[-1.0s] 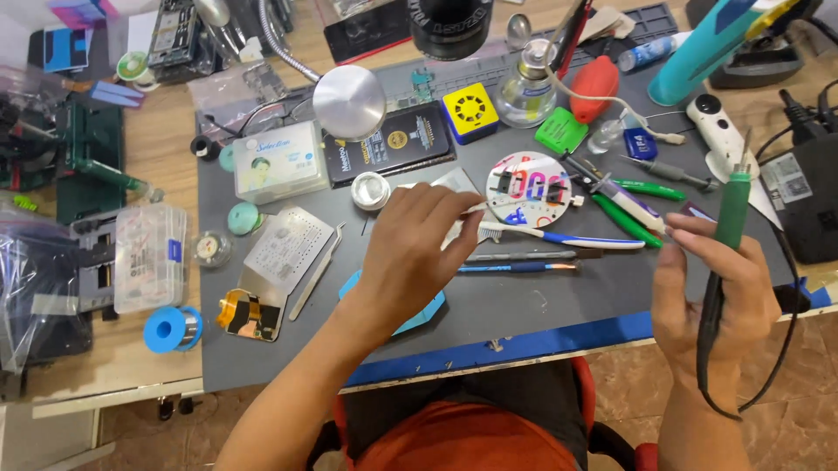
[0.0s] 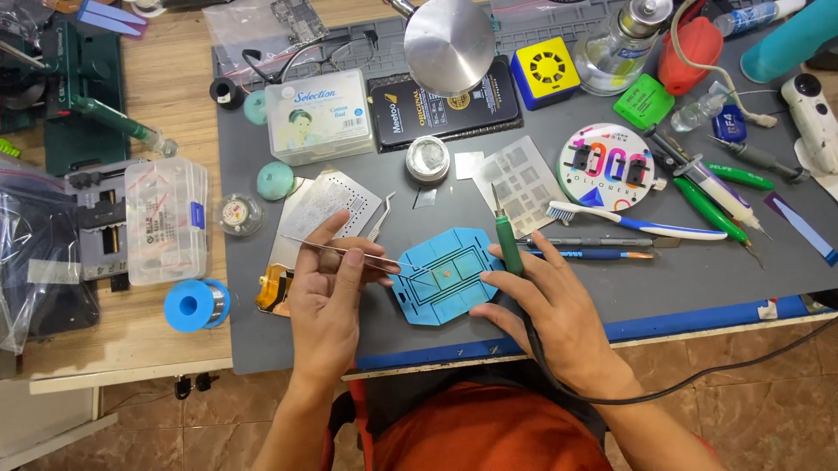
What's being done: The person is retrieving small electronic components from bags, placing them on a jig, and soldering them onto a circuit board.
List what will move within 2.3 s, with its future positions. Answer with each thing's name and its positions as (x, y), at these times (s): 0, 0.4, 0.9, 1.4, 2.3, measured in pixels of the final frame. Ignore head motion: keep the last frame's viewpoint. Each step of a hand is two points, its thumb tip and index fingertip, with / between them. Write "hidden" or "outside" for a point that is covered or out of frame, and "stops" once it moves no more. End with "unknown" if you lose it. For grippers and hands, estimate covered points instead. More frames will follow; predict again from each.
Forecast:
green-handled soldering iron: (509, 249) (510, 247) (509, 248) (508, 250) (530, 243)
left hand: (353, 252)/(347, 217) (382, 260)/(351, 219) (385, 262)/(363, 227) (386, 261)/(363, 234) (382, 262)/(366, 246)
right hand: (475, 297)/(481, 270) (476, 306)/(484, 271) (476, 306)/(485, 273) (477, 307)/(486, 272) (530, 291)/(514, 253)

